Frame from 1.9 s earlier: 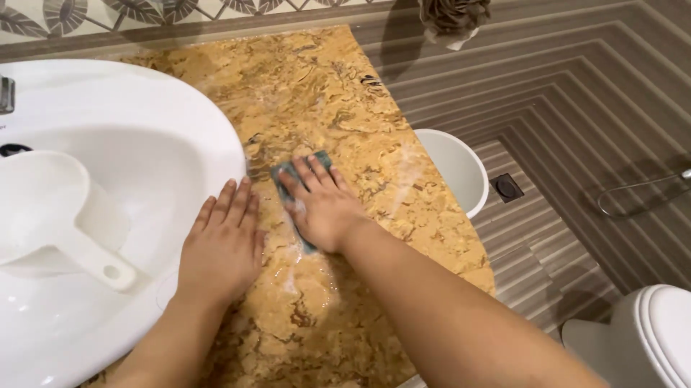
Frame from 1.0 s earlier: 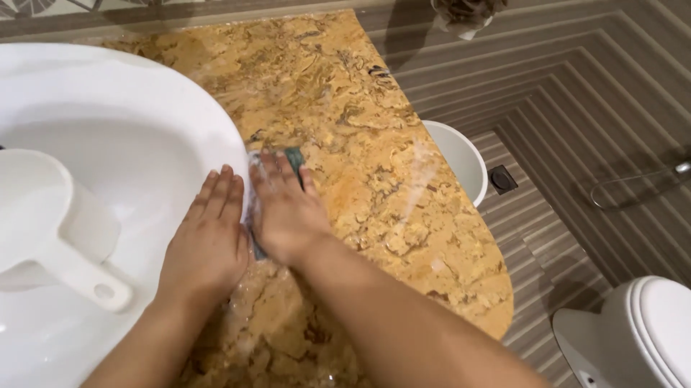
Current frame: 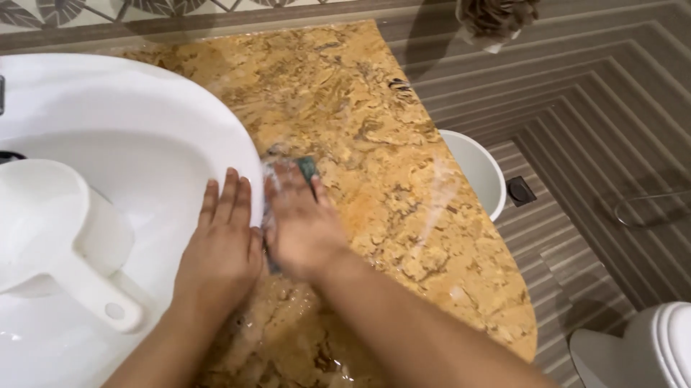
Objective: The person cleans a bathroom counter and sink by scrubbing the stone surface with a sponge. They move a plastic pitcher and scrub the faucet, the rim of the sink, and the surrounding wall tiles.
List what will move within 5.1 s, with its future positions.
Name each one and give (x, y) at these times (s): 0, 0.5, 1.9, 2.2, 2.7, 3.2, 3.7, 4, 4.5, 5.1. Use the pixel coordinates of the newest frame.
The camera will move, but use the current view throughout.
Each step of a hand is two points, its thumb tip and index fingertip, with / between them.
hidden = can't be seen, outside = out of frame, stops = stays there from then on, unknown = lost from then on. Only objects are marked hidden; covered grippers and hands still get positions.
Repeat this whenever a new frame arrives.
green scouring sponge: (292, 211) (287, 167) (294, 222) (359, 245) (349, 256) (386, 229) (368, 285) (372, 208) (360, 274) (414, 220)
left hand: (254, 229)/(239, 183) (254, 223)/(241, 180) (258, 222)/(252, 173) (290, 243)/(281, 205) (314, 264)/(297, 215) (316, 266)/(303, 215) (314, 268)/(300, 216) (318, 268)/(305, 214) (314, 259)/(298, 215) (378, 269)/(356, 220)
right hand: (267, 217)/(270, 174) (264, 175)/(264, 136) (270, 238)/(270, 188) (331, 256)/(324, 210) (327, 271)/(320, 227) (361, 226)/(367, 188) (345, 290)/(340, 241) (348, 213)/(351, 172) (335, 285)/(333, 236) (389, 219)/(392, 179)

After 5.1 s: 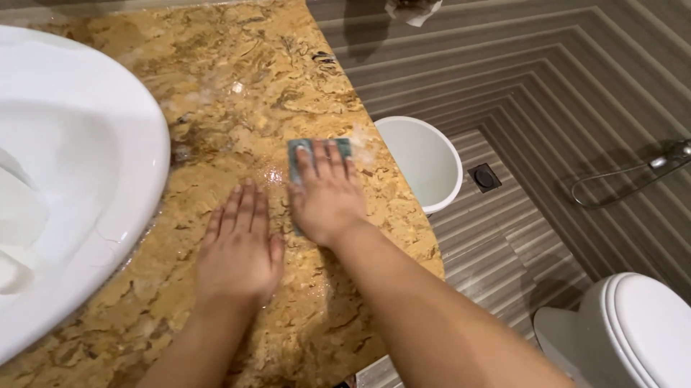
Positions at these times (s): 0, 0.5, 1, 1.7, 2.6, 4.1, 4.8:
green scouring sponge: (322, 184) (348, 222) (320, 229) (333, 245) (373, 237) (380, 184) (343, 126)
left hand: (279, 229)/(260, 183) (282, 229)/(256, 183) (290, 220)/(263, 188) (304, 230)/(277, 196) (329, 227)/(309, 187) (332, 201)/(313, 161) (334, 192)/(315, 156)
right hand: (293, 182)/(302, 146) (324, 227)/(319, 190) (302, 244)/(292, 207) (316, 265)/(309, 217) (348, 244)/(350, 197) (357, 184)/(390, 149) (325, 136)/(348, 103)

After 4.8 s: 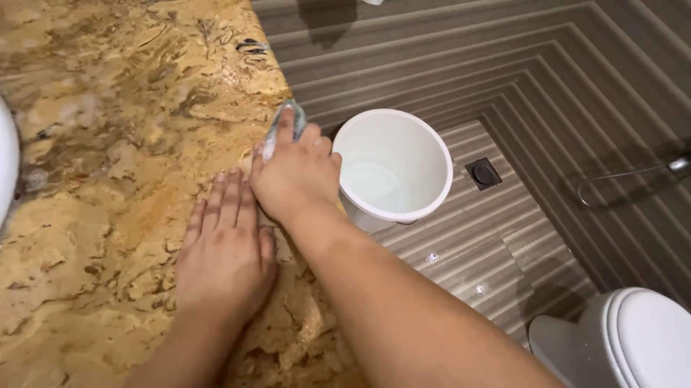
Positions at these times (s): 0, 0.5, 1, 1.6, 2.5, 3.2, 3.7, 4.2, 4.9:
green scouring sponge: (283, 140) (245, 240) (238, 206) (156, 310) outside outside outside outside (35, 285)
left hand: (264, 228)/(242, 181) (218, 217)/(198, 168) (132, 306)/(101, 246) (5, 345)/outside outside outside outside outside outside
right hand: (256, 154)/(290, 111) (233, 284)/(214, 231) (198, 219)/(193, 165) (114, 340)/(90, 284) outside outside outside outside outside/(5, 232)

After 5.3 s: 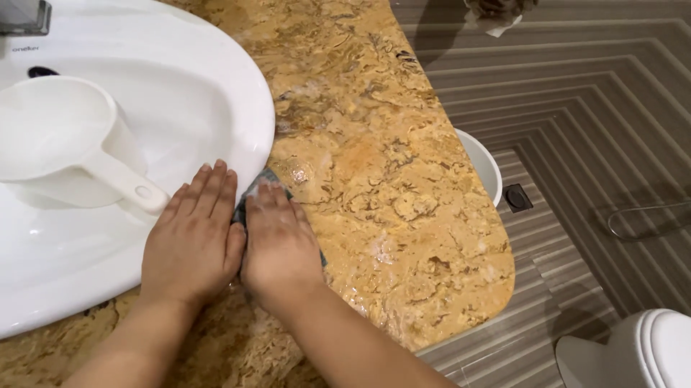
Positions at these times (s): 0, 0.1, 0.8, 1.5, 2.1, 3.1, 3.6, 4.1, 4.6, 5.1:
green scouring sponge: (273, 224) (279, 209) (294, 196) (304, 158) (300, 189) (304, 175) (302, 132) (302, 118) (310, 171) (292, 91)
left hand: (237, 226)/(228, 173) (237, 223)/(229, 172) (255, 197)/(241, 149) (259, 185)/(239, 144) (254, 174)/(234, 135) (254, 169)/(243, 124) (263, 166)/(247, 124) (263, 161)/(247, 122) (255, 155)/(243, 119) (268, 152)/(249, 113)
right hand: (250, 229)/(258, 191) (252, 208)/(269, 170) (279, 206)/(270, 161) (283, 169)/(288, 124) (273, 206)/(279, 158) (285, 200)/(278, 152) (279, 144)/(280, 101) (271, 135)/(273, 89) (288, 184)/(274, 154) (269, 93)/(263, 68)

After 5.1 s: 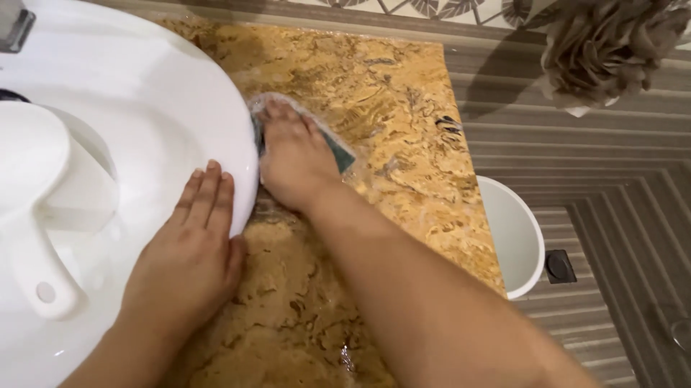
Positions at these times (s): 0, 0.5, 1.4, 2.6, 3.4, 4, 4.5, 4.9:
green scouring sponge: (299, 142) (296, 201) (322, 297) outside outside outside outside outside
left hand: (238, 235)/(224, 179) (229, 226)/(222, 172) (247, 318)/(241, 254) outside/(280, 320) outside outside outside outside
right hand: (266, 144)/(268, 109) (258, 216)/(267, 163) (271, 314)/(279, 253) outside/(369, 333) outside/(407, 374) outside outside outside

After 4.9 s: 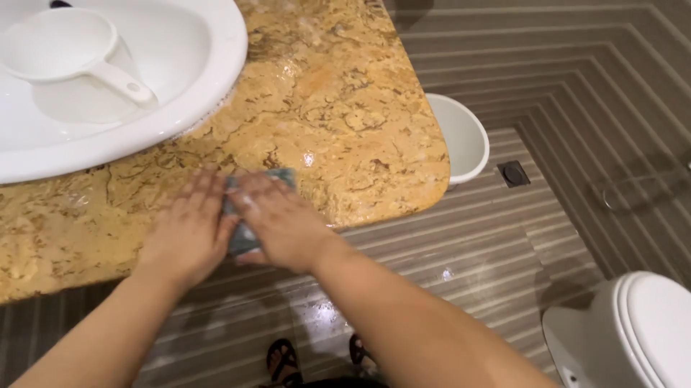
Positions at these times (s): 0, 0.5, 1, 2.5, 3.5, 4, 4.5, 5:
green scouring sponge: (260, 211) (339, 192) (333, 191) (379, 174) (399, 140) (374, 173) (369, 130) (305, 152)
left hand: (235, 214)/(222, 170) (262, 212)/(238, 168) (271, 209)/(242, 171) (308, 190)/(282, 155) (349, 186)/(329, 150) (335, 173)/(322, 137) (321, 190)/(305, 151) (299, 179)/(273, 139)
right hand: (236, 258)/(235, 184) (323, 241)/(314, 175) (327, 235)/(300, 178) (357, 198)/(348, 145) (373, 146)/(387, 104) (356, 192)/(346, 149) (349, 141)/(340, 102) (294, 170)/(275, 134)

